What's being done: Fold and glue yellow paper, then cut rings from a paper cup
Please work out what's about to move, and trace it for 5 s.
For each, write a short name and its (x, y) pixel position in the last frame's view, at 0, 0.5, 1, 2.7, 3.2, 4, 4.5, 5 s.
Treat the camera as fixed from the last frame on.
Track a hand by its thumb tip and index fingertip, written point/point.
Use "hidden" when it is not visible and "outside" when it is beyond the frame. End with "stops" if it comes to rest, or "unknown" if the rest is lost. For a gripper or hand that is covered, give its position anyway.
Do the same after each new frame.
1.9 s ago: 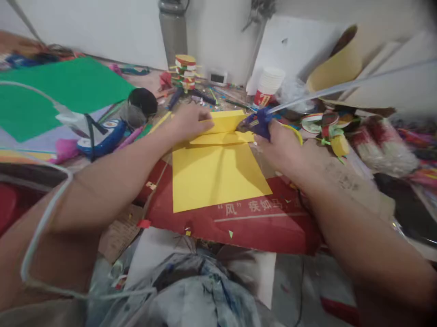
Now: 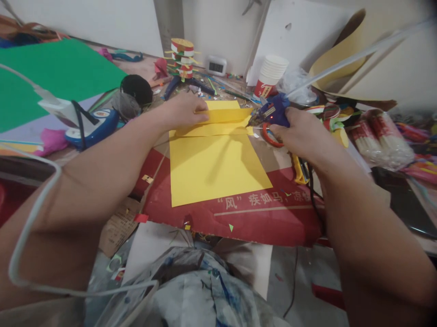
blue hot glue gun: (274, 111) (268, 113) hidden (279, 113) (278, 112) (266, 109) (256, 109) (268, 115)
right hand: (274, 128)/(273, 128) (264, 129)/(265, 129) unknown

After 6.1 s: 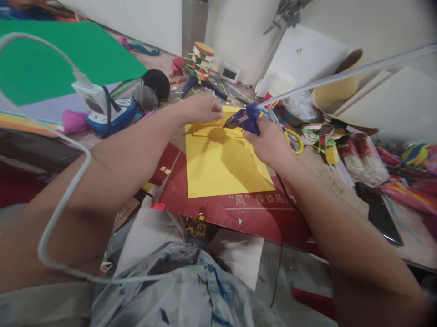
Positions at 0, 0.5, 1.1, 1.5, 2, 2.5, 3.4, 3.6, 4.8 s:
blue hot glue gun: (247, 119) (251, 122) (261, 126) (274, 127) (273, 125) (281, 128) (249, 125) (254, 124) (246, 119)
right hand: (245, 133)/(245, 133) (248, 137)/(248, 137) (258, 142)/(258, 141) (267, 141)/(267, 140) (266, 139)/(268, 140) (274, 142)/(278, 143) (248, 141)/(249, 142) (250, 140)/(252, 141) (245, 135)/(246, 135)

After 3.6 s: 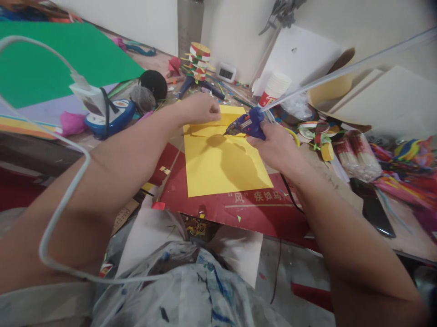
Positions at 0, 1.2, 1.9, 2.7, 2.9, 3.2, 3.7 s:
blue hot glue gun: (251, 124) (243, 118) (236, 120) (243, 122) (249, 126) (239, 118) (250, 125)
right hand: (248, 139)/(249, 140) (243, 134)/(243, 134) (237, 134)/(236, 132) (243, 136)/(242, 135) (245, 140)/(246, 139) (239, 133)/(238, 132) (248, 140)/(249, 140)

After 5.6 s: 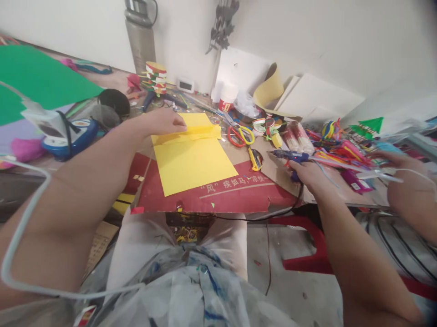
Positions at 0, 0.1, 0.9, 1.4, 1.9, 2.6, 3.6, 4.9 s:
left hand: (186, 130)/(185, 130) (187, 132)/(187, 130) (188, 141)/(190, 140) (189, 148)/(196, 141) (199, 156)/(202, 142) (199, 162)/(193, 140) (203, 161)/(191, 138) (189, 132)/(189, 132)

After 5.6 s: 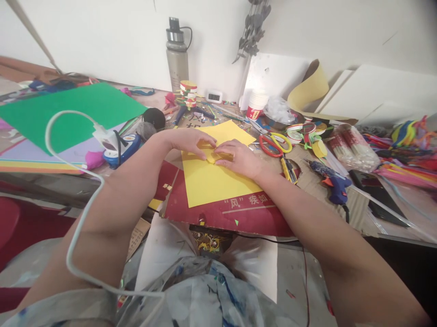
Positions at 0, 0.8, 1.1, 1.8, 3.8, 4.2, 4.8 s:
blue hot glue gun: (335, 181) (335, 181) (335, 181) hidden (337, 133) (292, 140) (242, 148)
right hand: (213, 162)/(210, 157) (214, 156)/(214, 157) (213, 160)/(213, 158) (216, 153)/(218, 154) (317, 151)/(324, 145) unknown

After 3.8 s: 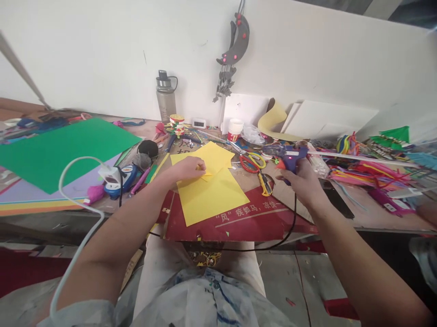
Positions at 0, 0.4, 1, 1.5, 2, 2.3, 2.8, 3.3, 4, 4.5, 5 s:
blue hot glue gun: (292, 157) (263, 163) (227, 171) (228, 169) (224, 171) (230, 171) (224, 171) (231, 169) (231, 168) (230, 171) (224, 171)

